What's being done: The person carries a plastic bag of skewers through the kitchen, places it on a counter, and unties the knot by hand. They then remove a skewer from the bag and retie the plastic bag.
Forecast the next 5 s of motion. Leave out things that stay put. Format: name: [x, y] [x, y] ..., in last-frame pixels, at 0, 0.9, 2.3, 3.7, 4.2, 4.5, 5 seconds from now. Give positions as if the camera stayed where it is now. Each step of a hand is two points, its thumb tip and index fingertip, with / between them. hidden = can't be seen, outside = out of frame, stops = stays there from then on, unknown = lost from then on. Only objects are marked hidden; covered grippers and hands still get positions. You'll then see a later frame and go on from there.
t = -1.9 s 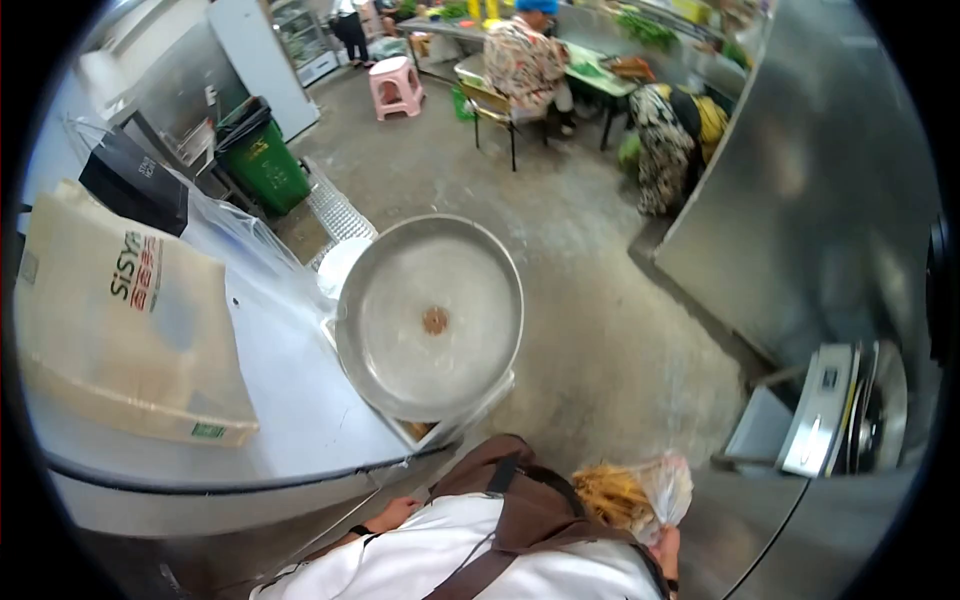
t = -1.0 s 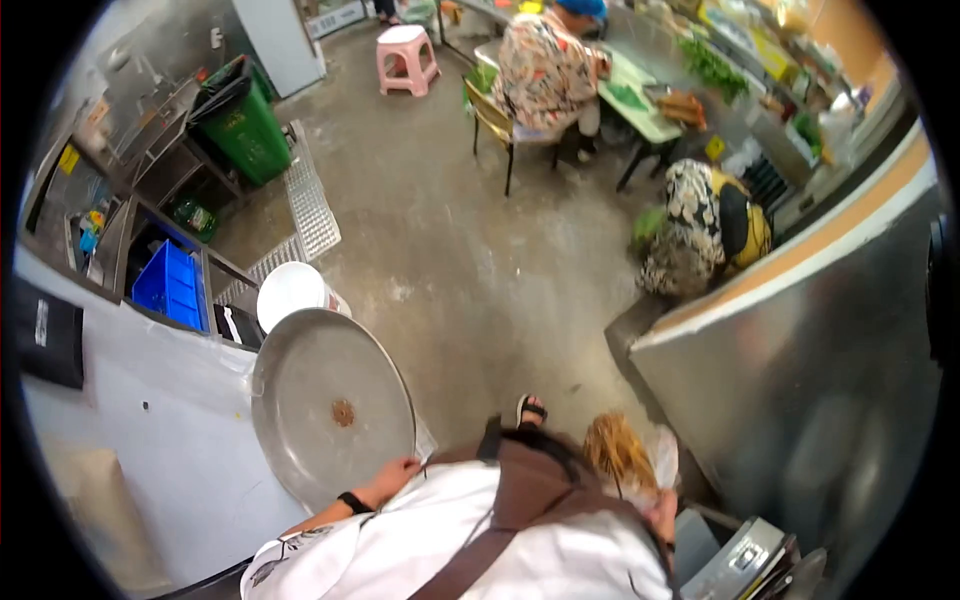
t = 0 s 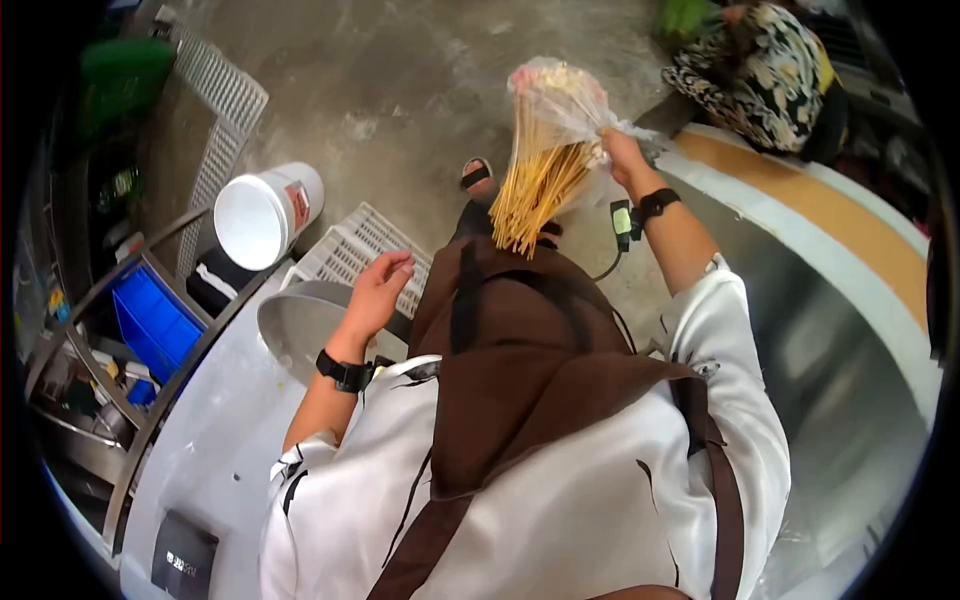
clear plastic bag of food skewers: [550, 150] outside outside hidden hidden hidden hidden
left hand: [407, 264]/[409, 253] [370, 149]/[374, 146] [118, 49]/[125, 47] unknown
right hand: [597, 125]/[595, 130] outside outside outside unknown

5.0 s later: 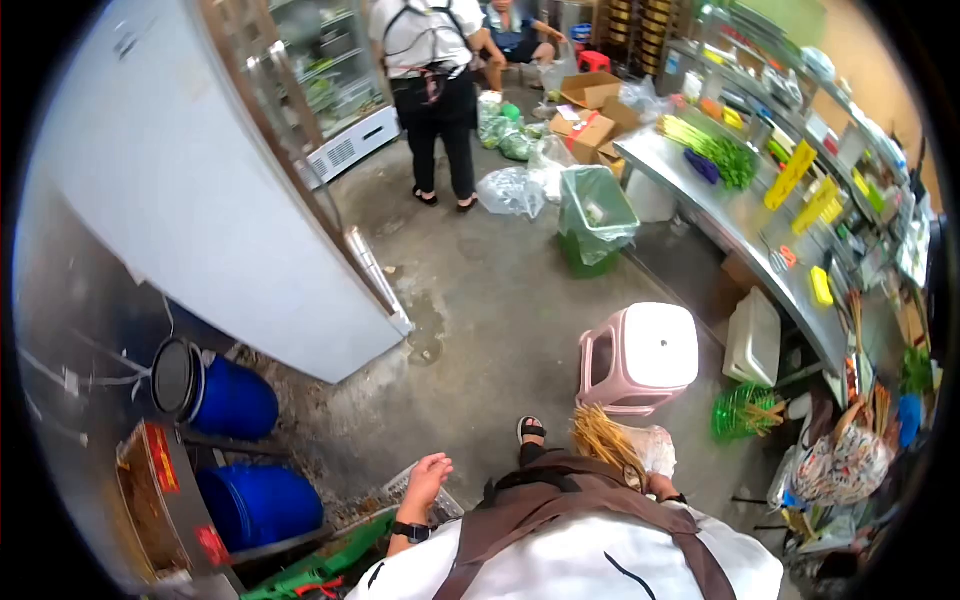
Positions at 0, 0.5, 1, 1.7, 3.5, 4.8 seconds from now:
clear plastic bag of food skewers: [627, 449] [620, 448] [602, 446] [612, 452] [582, 416] [544, 296]
left hand: [445, 456]/[445, 451] [442, 361]/[442, 360] [416, 310]/[417, 311] [435, 314]/[437, 315] [390, 301]/[395, 303] [415, 139]/[418, 144]
right hand: [639, 478]/[642, 479] [609, 487]/[617, 477] [590, 484]/[602, 476] [599, 492]/[604, 490] [591, 453]/[584, 461] [558, 292]/[552, 299]

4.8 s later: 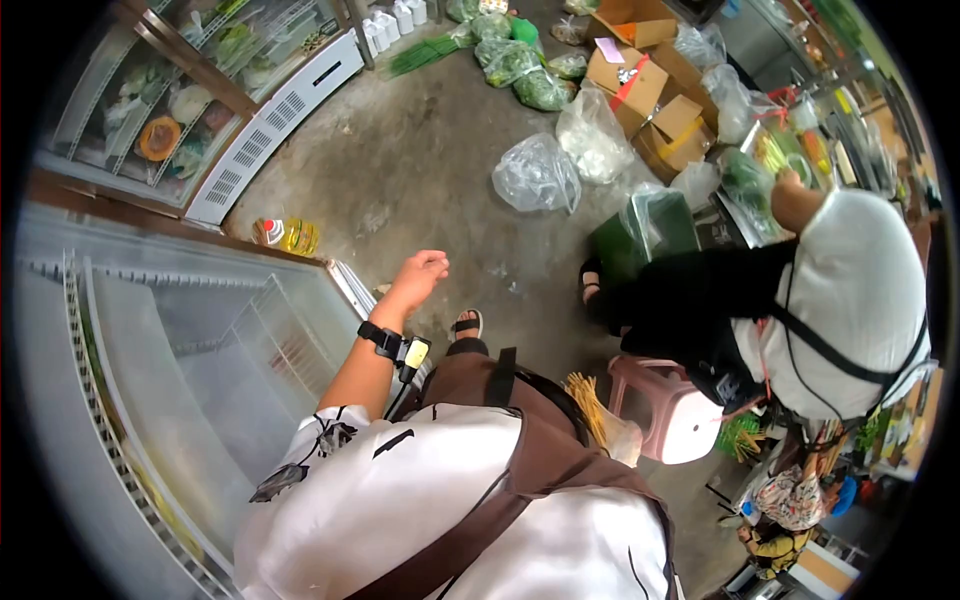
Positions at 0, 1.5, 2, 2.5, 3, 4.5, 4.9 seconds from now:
clear plastic bag of food skewers: [605, 423] [560, 236] [537, 162] [537, 115] [556, 98] [613, 7] outside
left hand: [444, 260]/[445, 254] [382, 43]/[384, 50] [366, 16]/[368, 23] outside outside outside outside
right hand: [620, 423]/[613, 428] [561, 268]/[552, 272] [530, 189]/[529, 204] [536, 139]/[531, 149] [544, 113]/[549, 116] [619, 11]/[613, 11] outside

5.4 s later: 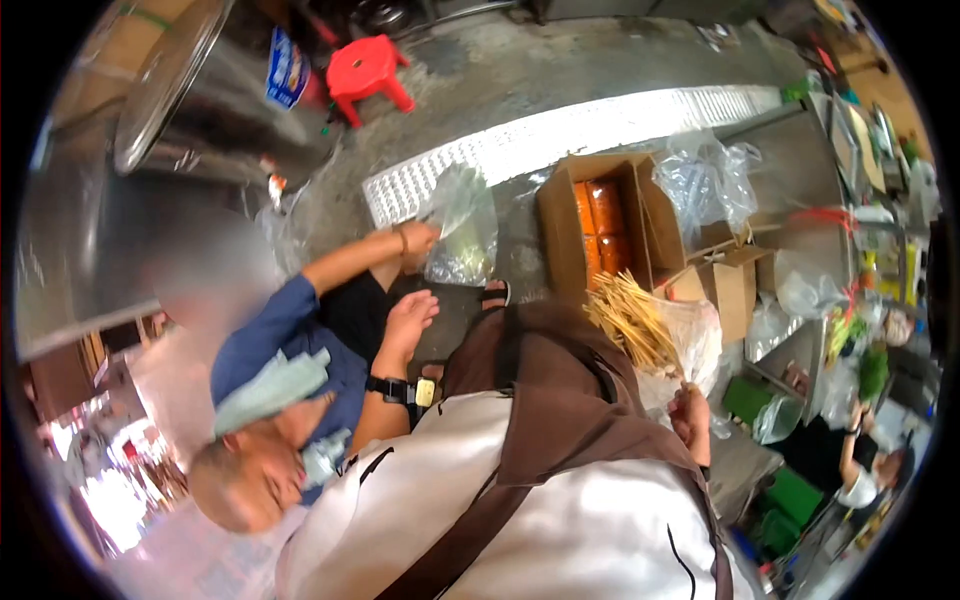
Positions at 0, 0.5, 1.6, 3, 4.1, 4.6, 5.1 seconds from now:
clear plastic bag of food skewers: [660, 337] [673, 284] [710, 241] [790, 84] [768, 47] [788, 53] [860, 70]
left hand: [429, 296]/[432, 291] [409, 220]/[414, 220] [611, 24]/[606, 27] outside [790, 40]/[782, 51] [773, 64]/[765, 71] [799, 77]/[791, 77]
right hand: [685, 378]/[684, 383] [700, 328]/[698, 333] [722, 282]/[719, 284] [801, 100]/[802, 99] [762, 29]/[760, 30] [782, 25]/[780, 23] unknown

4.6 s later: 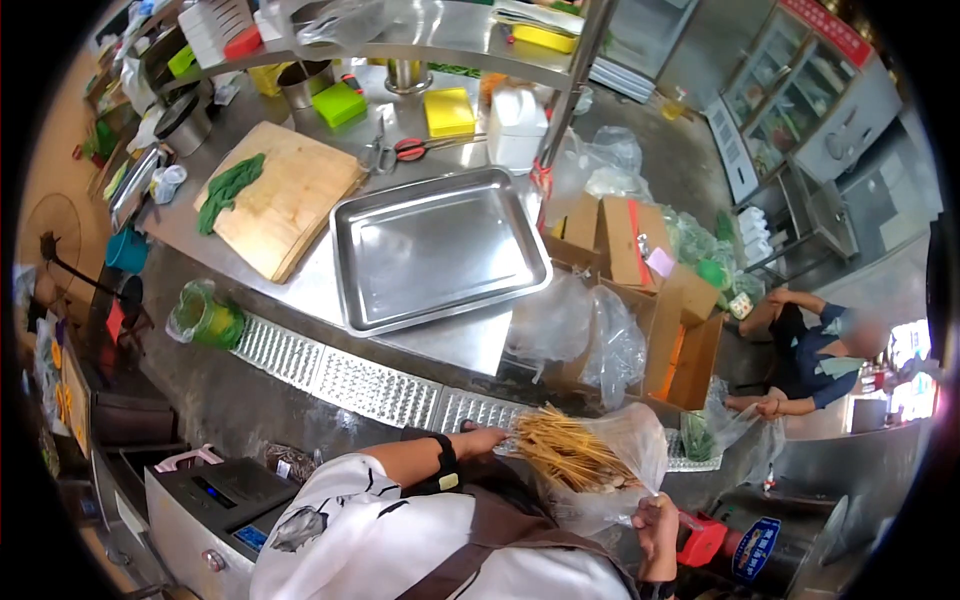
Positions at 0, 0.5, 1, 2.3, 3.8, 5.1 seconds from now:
clear plastic bag of food skewers: [593, 457] [543, 395] [218, 214] [336, 234] [421, 255] [427, 246]
left hand: [508, 444]/[510, 437] [516, 414]/[530, 418] [357, 272]/[389, 270] [322, 338]/[344, 343] [302, 233]/[304, 205] [325, 248]/[327, 236]
right hand: [654, 495]/[653, 498] [671, 440]/[670, 437] [217, 240]/[240, 234] [319, 267]/[330, 224] [427, 371]/[441, 379] [477, 383]/[484, 388]

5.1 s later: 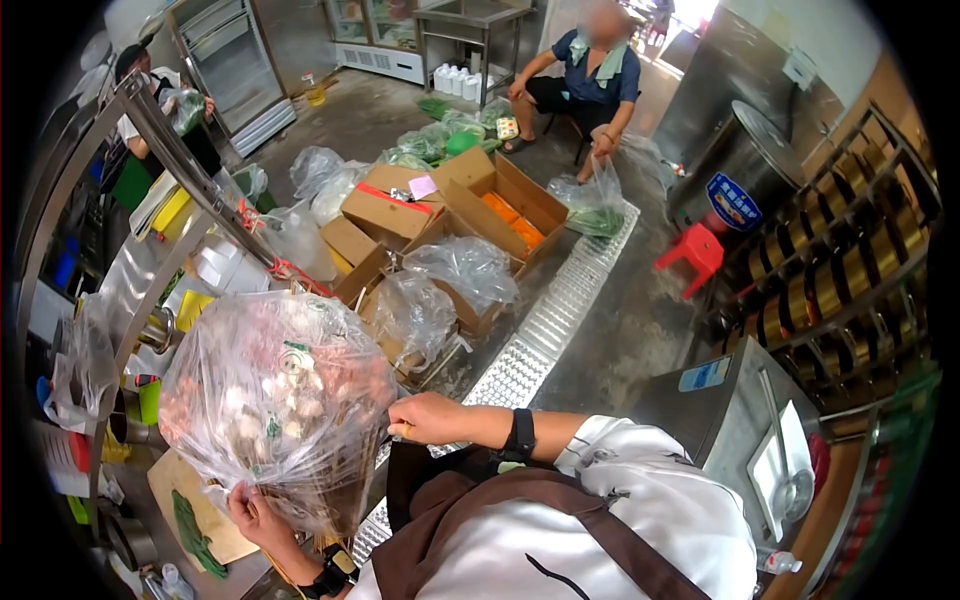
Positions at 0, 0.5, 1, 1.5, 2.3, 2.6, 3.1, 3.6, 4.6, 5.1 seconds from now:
clear plastic bag of food skewers: [278, 408] [279, 411] [282, 412] [280, 413] [239, 462] [234, 458] [231, 463] [239, 453] stops
left hand: [249, 487]/[242, 481] [263, 487]/[258, 484] [274, 490]/[273, 487] [293, 483]/[289, 475] [241, 503]/[235, 497] [235, 487]/[235, 484] [226, 509]/[232, 510] [230, 515]/[213, 507] [215, 475]/[224, 483] [226, 483]/[222, 477]
right hand: [394, 428]/[404, 424] [402, 432]/[411, 427] [408, 436]/[416, 431] [410, 438]/[416, 430] [244, 502]/[232, 488] [242, 493]/[221, 477] [237, 489]/[229, 484] [241, 485]/[241, 483] [233, 493]/[218, 486] [220, 474]/[222, 473]

